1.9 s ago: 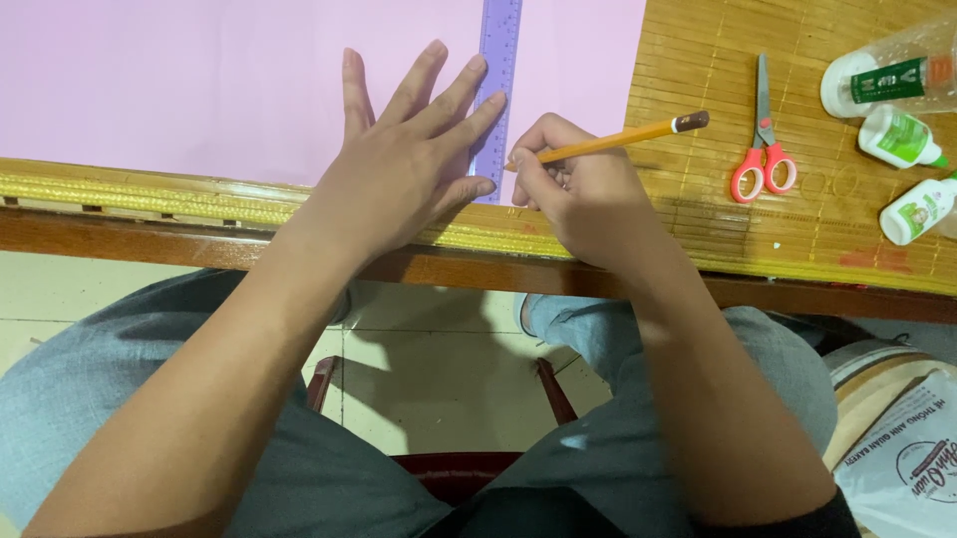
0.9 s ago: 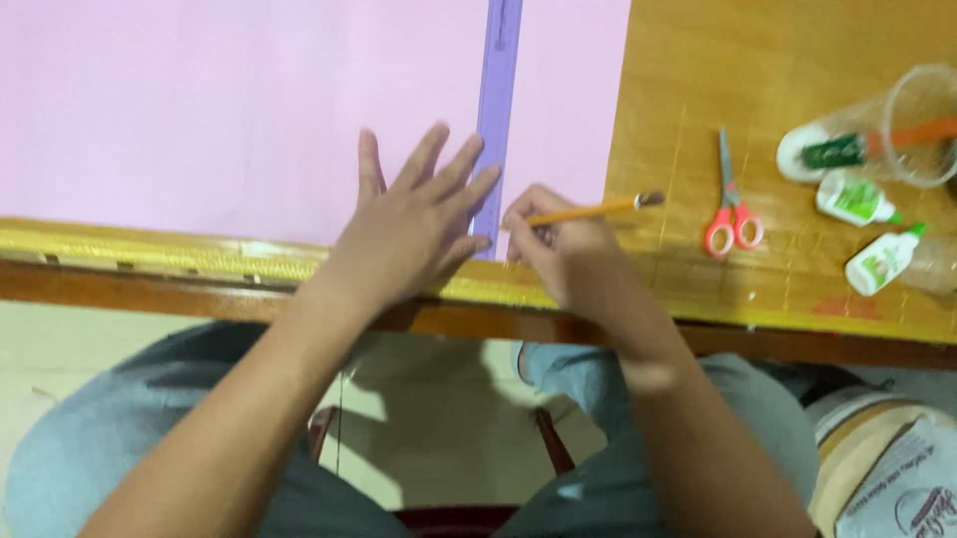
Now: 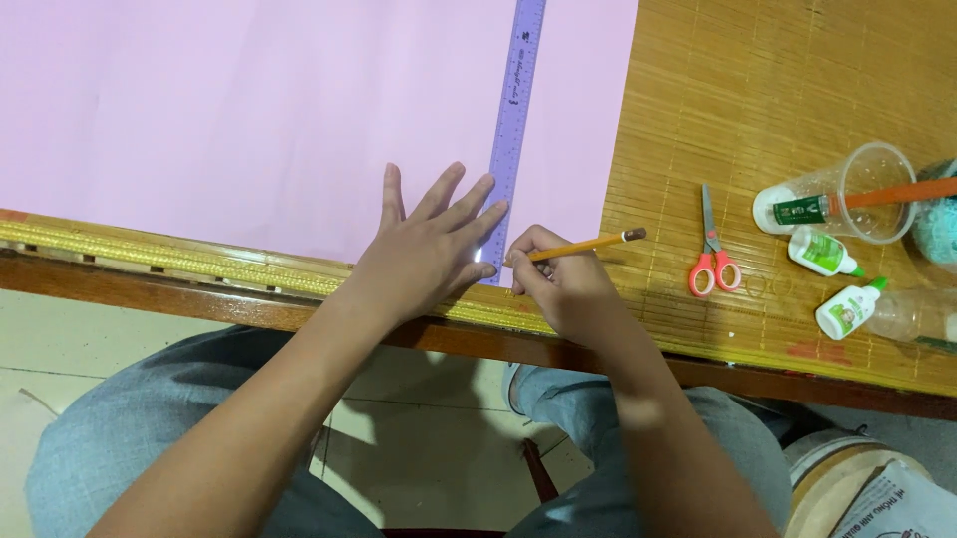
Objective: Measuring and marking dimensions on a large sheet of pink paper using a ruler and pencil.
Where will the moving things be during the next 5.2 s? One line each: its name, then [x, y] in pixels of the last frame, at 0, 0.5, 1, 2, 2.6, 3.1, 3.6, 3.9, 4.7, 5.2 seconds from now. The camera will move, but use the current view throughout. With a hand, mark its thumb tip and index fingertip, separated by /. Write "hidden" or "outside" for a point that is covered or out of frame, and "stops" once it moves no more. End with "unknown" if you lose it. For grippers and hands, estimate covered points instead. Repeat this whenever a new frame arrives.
yellow pencil: [574, 248] [567, 248] [565, 248] [685, 262] [597, 271] [596, 273] [599, 271] [597, 269] stops
right hand: [516, 261]/[510, 272] [511, 271]/[507, 286] [510, 277]/[508, 291] [604, 227]/[593, 211] [522, 257]/[520, 267] [519, 256]/[514, 267] [515, 263]/[516, 278] [519, 260]/[519, 278] [517, 265]/[515, 280] [514, 270]/[514, 287]

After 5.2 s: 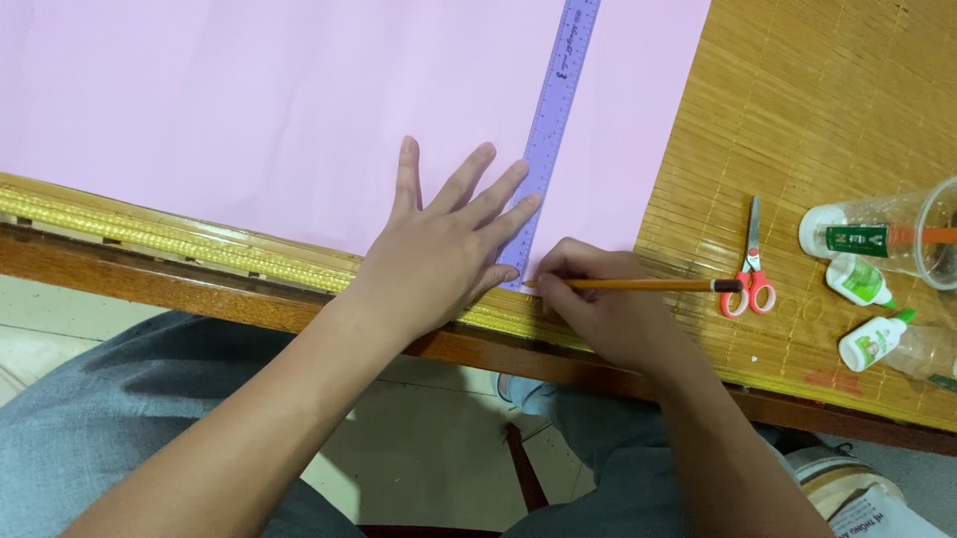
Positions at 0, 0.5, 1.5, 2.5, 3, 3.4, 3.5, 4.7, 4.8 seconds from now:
yellow pencil: [634, 284] [639, 280] [632, 266] [644, 225] [649, 199] [656, 174] [657, 168] [678, 93] [680, 86]
right hand: [541, 277]/[538, 297] [551, 260]/[546, 283] [554, 260]/[552, 273] [564, 219]/[553, 229] [569, 190]/[559, 201] [575, 167]/[565, 178] [575, 163]/[567, 176] [591, 100]/[580, 106] [593, 91]/[583, 98]

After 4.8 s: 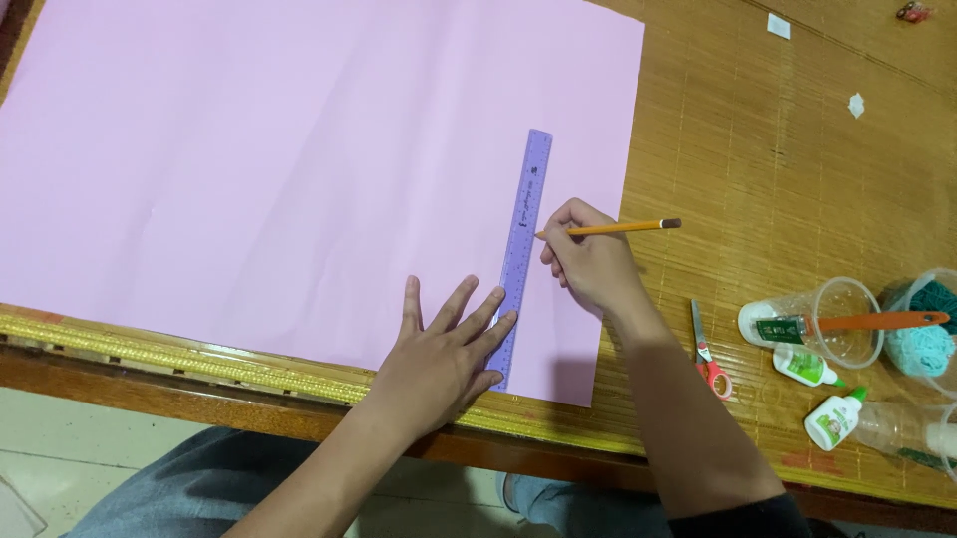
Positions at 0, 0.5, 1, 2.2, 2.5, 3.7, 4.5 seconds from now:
yellow pencil: [610, 229] [615, 195] [621, 166] [557, 281] [553, 286] [550, 283] [638, 195]
left hand: [502, 375]/[512, 321] [500, 376]/[515, 316] [503, 378]/[517, 314] [505, 375]/[522, 311] [503, 374]/[523, 312] [526, 322]/[535, 218] [522, 318]/[538, 211]
right hand: [549, 234]/[543, 240] [554, 202]/[553, 211] [563, 178]/[563, 183] [539, 227]/[540, 205] [538, 230]/[537, 213] [540, 238]/[534, 211] [568, 190]/[565, 183]

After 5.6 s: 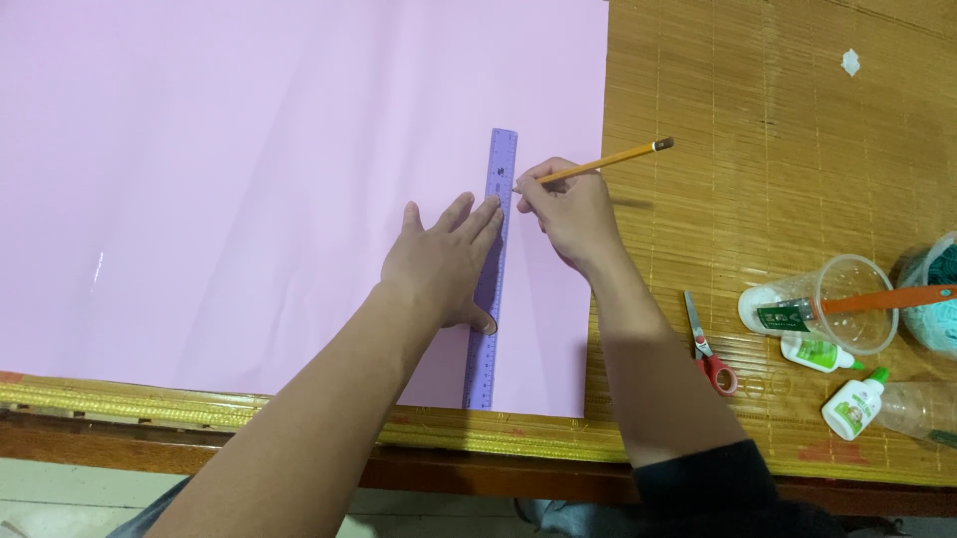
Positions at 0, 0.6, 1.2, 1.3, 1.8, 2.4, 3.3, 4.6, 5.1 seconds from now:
yellow pencil: [592, 166] [592, 151] [594, 139] [593, 133] [596, 122] [596, 118] [614, 455] [576, 408] [610, 406]
purple ruler: [492, 263] [493, 266] [492, 269] [492, 270] [495, 271] [495, 270] [477, 254] [480, 243] [463, 232]
left hand: [492, 334]/[499, 218] [493, 337]/[500, 221] [492, 339]/[499, 224] [492, 340]/[499, 225] [495, 341]/[502, 226] [495, 341]/[502, 226] [474, 308]/[495, 213] [486, 356]/[449, 338] [419, 337]/[424, 319]
right hand: [525, 189]/[517, 189] [523, 175]/[517, 176] [524, 159]/[518, 161] [525, 157]/[519, 159] [527, 143]/[522, 147] [528, 137]/[524, 140] [578, 375]/[552, 358] [562, 386]/[601, 390] [570, 372]/[603, 384]

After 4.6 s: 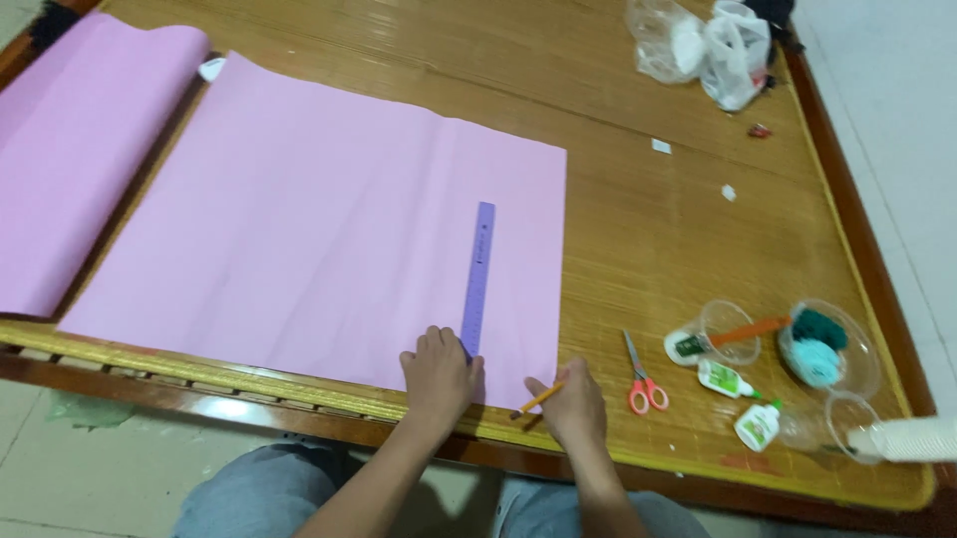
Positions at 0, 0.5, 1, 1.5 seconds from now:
yellow pencil: [541, 398] [565, 392] [569, 411] [561, 474]
purple ruler: [477, 281] [468, 269] [471, 273] [497, 294]
large pink paper sheet: [344, 239] [344, 237] [349, 237] [390, 247]
left hand: [478, 361]/[452, 347] [433, 338]/[437, 329] [424, 335]/[429, 324] [449, 353]/[441, 341]
right hand: [532, 381]/[559, 384] [537, 369]/[559, 375] [536, 377]/[561, 388] [529, 412]/[559, 426]

